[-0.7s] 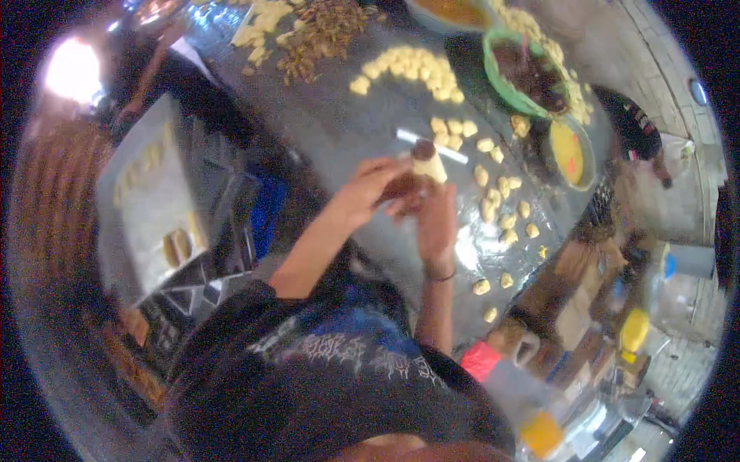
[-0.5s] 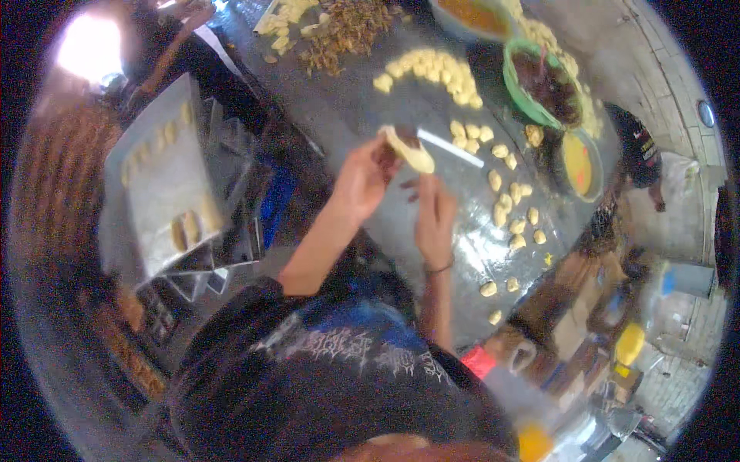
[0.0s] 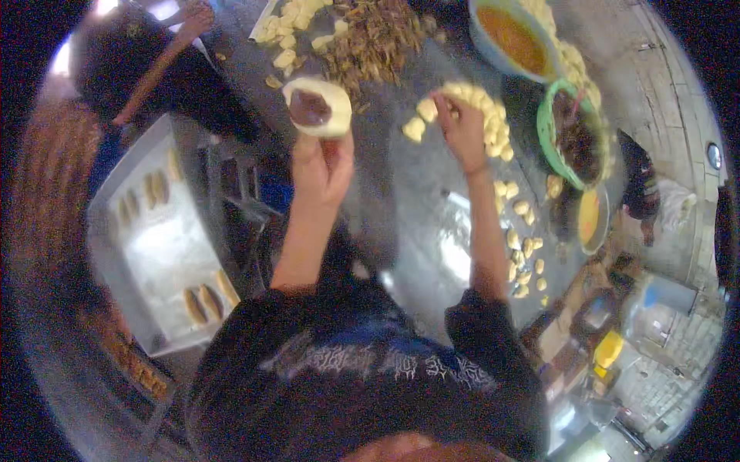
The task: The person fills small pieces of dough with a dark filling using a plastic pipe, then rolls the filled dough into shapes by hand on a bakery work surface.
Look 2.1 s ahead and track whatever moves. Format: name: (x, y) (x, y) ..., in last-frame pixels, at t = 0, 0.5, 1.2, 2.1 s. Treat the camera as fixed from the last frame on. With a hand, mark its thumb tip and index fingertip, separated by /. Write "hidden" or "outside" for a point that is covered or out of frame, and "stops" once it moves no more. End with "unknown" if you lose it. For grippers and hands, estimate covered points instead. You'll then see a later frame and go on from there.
flat dough piece with dark filling: (317, 107) (332, 74) (458, 179) (552, 339)
left hand: (303, 120)/(313, 95) (315, 84)/(323, 65) (446, 196)/(458, 154) (554, 334)/(567, 314)
right hand: (439, 102)/(439, 97) (408, 62)/(407, 47) (504, 200)/(507, 179) (558, 365)/(573, 354)

